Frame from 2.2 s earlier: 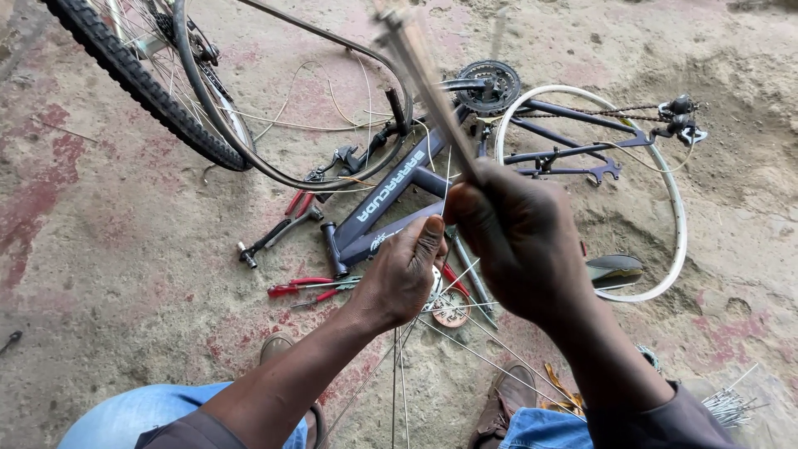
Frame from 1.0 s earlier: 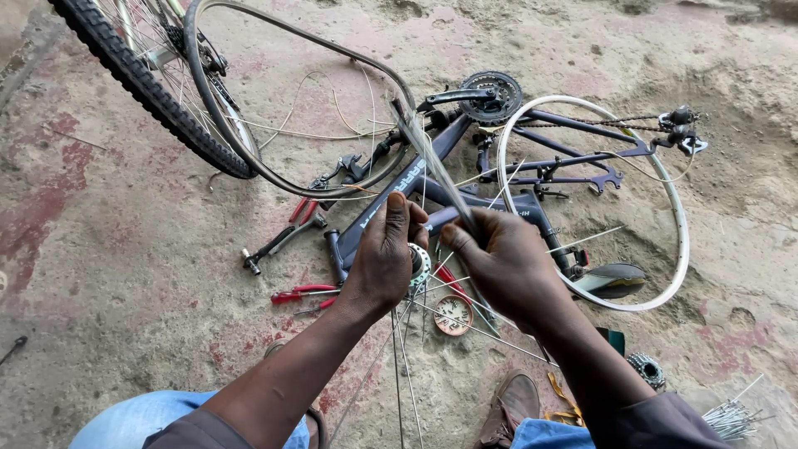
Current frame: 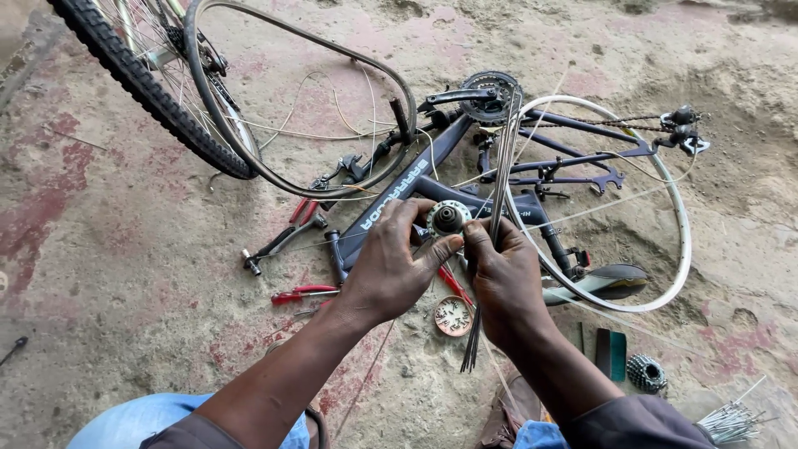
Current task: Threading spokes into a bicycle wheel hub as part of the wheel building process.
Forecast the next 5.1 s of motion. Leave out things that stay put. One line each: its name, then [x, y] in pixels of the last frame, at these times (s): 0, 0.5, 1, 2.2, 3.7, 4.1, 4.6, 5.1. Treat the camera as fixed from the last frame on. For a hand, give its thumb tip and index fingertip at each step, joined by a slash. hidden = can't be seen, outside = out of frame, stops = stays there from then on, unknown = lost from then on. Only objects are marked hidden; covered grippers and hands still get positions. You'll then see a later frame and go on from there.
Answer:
silver wheel hub with threaded spokes: [448, 220] [429, 232] [421, 240] [413, 245] [412, 254] [413, 256] [423, 271] [423, 279]
bundle of loose metal spokes: [496, 215] [474, 235] [453, 249] [445, 248] [460, 233] [444, 231] [544, 169] [560, 160]
left hand: [461, 233]/[439, 211] [445, 238]/[433, 209] [432, 227]/[442, 221] [416, 241]/[423, 228] [418, 232]/[422, 236] [426, 234]/[428, 235] [444, 246]/[432, 246] [451, 247]/[437, 252]
right hand: [464, 217]/[458, 232] [447, 238]/[441, 248] [438, 248]/[426, 256] [439, 248]/[417, 254] [457, 241]/[439, 254] [422, 247]/[425, 263] [519, 169]/[495, 186] [537, 163]/[510, 182]

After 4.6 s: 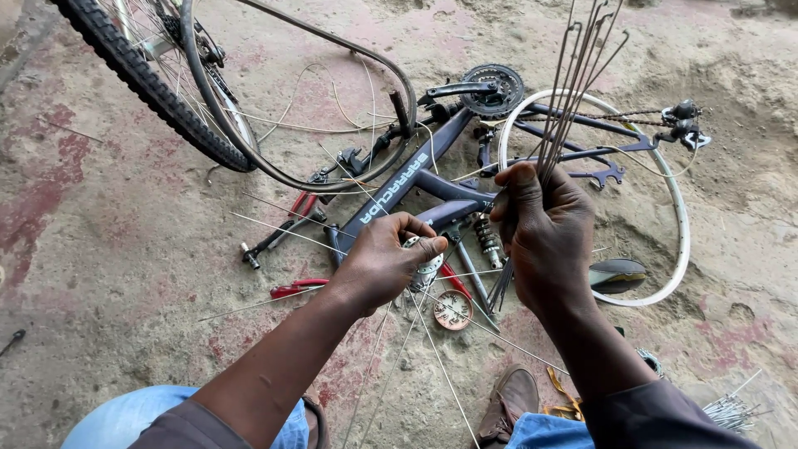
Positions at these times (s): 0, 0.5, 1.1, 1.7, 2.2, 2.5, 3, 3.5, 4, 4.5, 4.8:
silver wheel hub with threaded spokes: [424, 264] [425, 273] [425, 273] [427, 284] [427, 281] [427, 283] [431, 286] [420, 269] [421, 269] [422, 276] [427, 284]
bundle of loose metal spokes: [547, 162] [564, 152] [558, 155] [516, 148] [482, 169] [485, 169] [470, 176] [474, 171] [454, 192] [537, 160] [542, 153]
left hand: [446, 239]/[434, 240] [453, 241]/[439, 246] [448, 239]/[438, 245] [449, 254]/[442, 257] [452, 250]/[444, 254] [457, 251]/[450, 255] [452, 246]/[459, 256] [440, 223]/[446, 237] [437, 225]/[445, 241] [443, 238]/[440, 259] [449, 252]/[449, 269]
right hand: [522, 161]/[498, 178] [541, 155]/[513, 175] [533, 159]/[506, 178] [482, 179]/[470, 201] [466, 186]/[457, 210] [469, 185]/[460, 213] [456, 194]/[448, 224] [461, 190]/[448, 195] [454, 217]/[457, 232] [512, 162]/[485, 163] [514, 158]/[491, 164]

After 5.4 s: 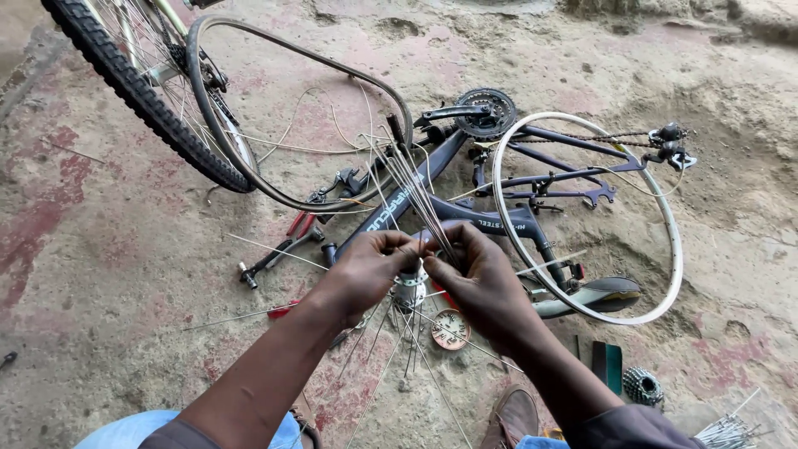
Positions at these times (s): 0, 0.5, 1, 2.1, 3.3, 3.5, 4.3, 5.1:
silver wheel hub with threaded spokes: [410, 286] [414, 287] [409, 280] [421, 264] [407, 267] [398, 264] stops
bundle of loose metal spokes: [436, 229] [459, 215] [435, 227] [463, 259] [456, 259] [443, 257] [427, 264] [439, 254]
left hand: [426, 245]/[429, 258] [435, 253]/[437, 262] [426, 243]/[428, 250] [435, 291]/[433, 246] [413, 284]/[424, 254] [412, 258]/[415, 251] [423, 256]/[422, 261] [420, 250]/[421, 255]
right hand: [419, 262]/[419, 245] [427, 241]/[426, 239] [427, 255]/[426, 268] [432, 259]/[434, 263] [450, 258]/[431, 251] [438, 260]/[420, 253] [423, 266]/[407, 279] [421, 262]/[420, 278]

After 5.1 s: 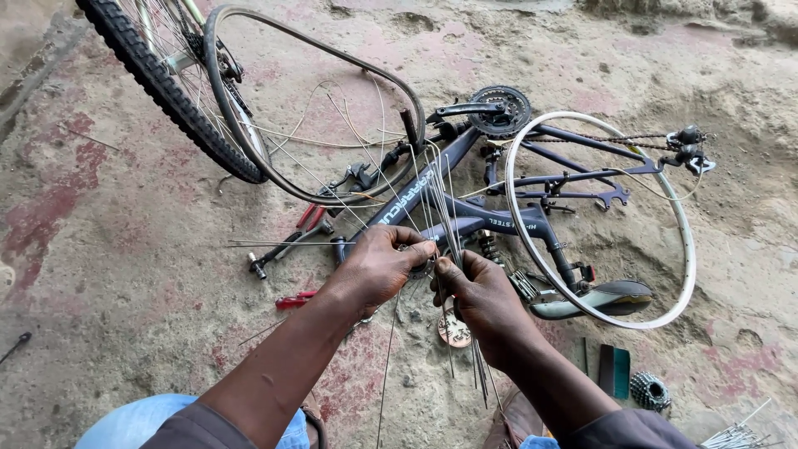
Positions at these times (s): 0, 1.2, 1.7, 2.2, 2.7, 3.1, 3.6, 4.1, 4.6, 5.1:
silver wheel hub with threaded spokes: [413, 259] [440, 275] [442, 289] [442, 288] [443, 292] [445, 295] [447, 289] [433, 271] [436, 272] [437, 276]
bundle of loose metal spokes: [454, 249] [530, 190] [585, 166] [594, 164] [578, 164] [544, 161] [497, 166] [523, 168] [526, 195] [554, 168]
left hand: [435, 245]/[436, 250] [458, 279]/[454, 254] [458, 289]/[447, 272] [460, 286]/[451, 270] [464, 288]/[450, 272] [465, 282]/[453, 274] [459, 269]/[455, 269] [446, 246]/[442, 248] [451, 251]/[447, 250] [452, 256]/[447, 254]
right hand: [436, 257]/[433, 272] [517, 198]/[506, 223] [567, 176]/[552, 200] [573, 176]/[558, 198] [550, 184]/[540, 208] [521, 181]/[509, 202] [492, 191]/[488, 211] [511, 189]/[494, 199] [515, 198]/[497, 199] [536, 174]/[517, 194]

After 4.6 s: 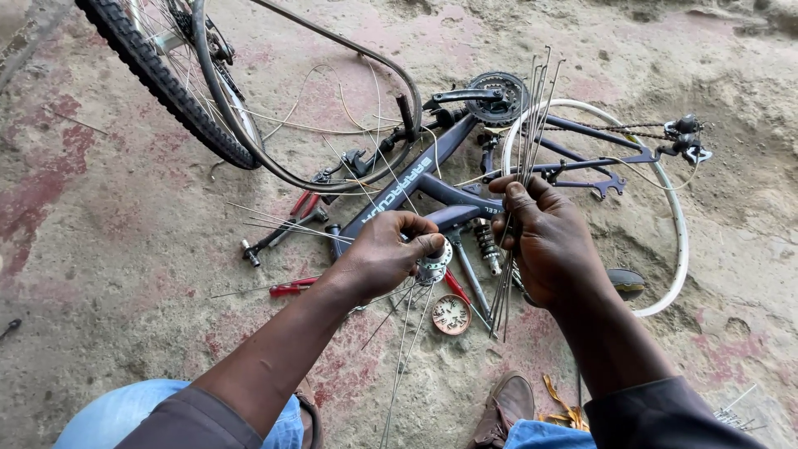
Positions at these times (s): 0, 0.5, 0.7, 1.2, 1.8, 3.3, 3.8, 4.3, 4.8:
silver wheel hub with threaded spokes: [430, 259] [432, 263] [434, 265] [435, 246] [433, 221] [437, 221] [447, 247] [429, 228] [415, 217]
bundle of loose metal spokes: [522, 181] [552, 153] [565, 146] [496, 196] [467, 199] [467, 202] [481, 196] [475, 190] [455, 209]
left hand: [445, 238]/[441, 237] [447, 243]/[442, 241] [448, 247]/[443, 243] [443, 218]/[441, 217] [422, 191]/[434, 192] [412, 189]/[429, 200] [417, 198]/[446, 207] [389, 183]/[418, 195] [372, 181]/[403, 191]
right hand: [511, 185]/[492, 185] [533, 159]/[513, 180] [547, 155]/[525, 183] [472, 209]/[470, 229] [444, 231]/[449, 221] [479, 215]/[478, 204] [487, 222]/[481, 184] [473, 218]/[476, 213] [431, 263]/[457, 234]

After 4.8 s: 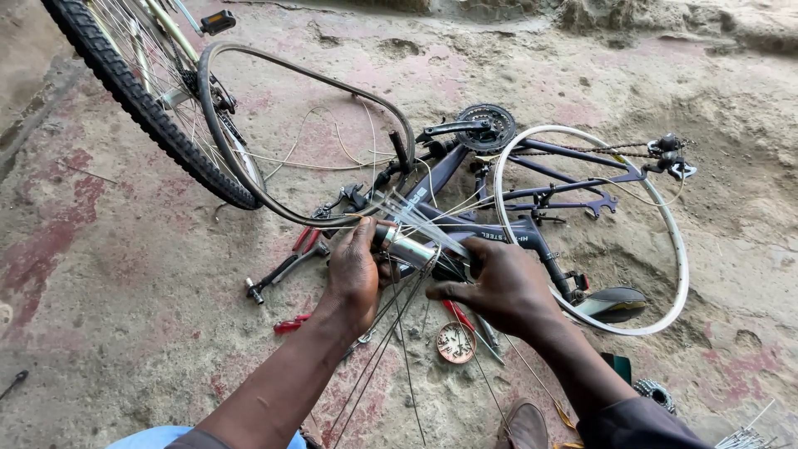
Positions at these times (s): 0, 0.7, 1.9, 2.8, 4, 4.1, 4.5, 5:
silver wheel hub with threaded spokes: [409, 249] [418, 246] [432, 248] [444, 251] [430, 299] [440, 285] [451, 246] [426, 243]
bundle of loose metal spokes: [446, 241] [454, 223] [463, 244] [483, 242] [461, 280] [467, 264] [485, 229] [459, 234]
left hand: [367, 218]/[397, 226] [365, 227]/[393, 228] [427, 272]/[410, 260] [436, 283]/[421, 260] [358, 226]/[340, 210] [372, 248]/[368, 216] [425, 249]/[421, 284] [429, 251]/[428, 288]
right hand: [427, 294]/[450, 264] [426, 262]/[464, 242] [465, 274]/[473, 253] [473, 285]/[489, 272] [454, 320]/[467, 299] [474, 306]/[488, 295] [482, 276]/[488, 268] [437, 277]/[449, 274]

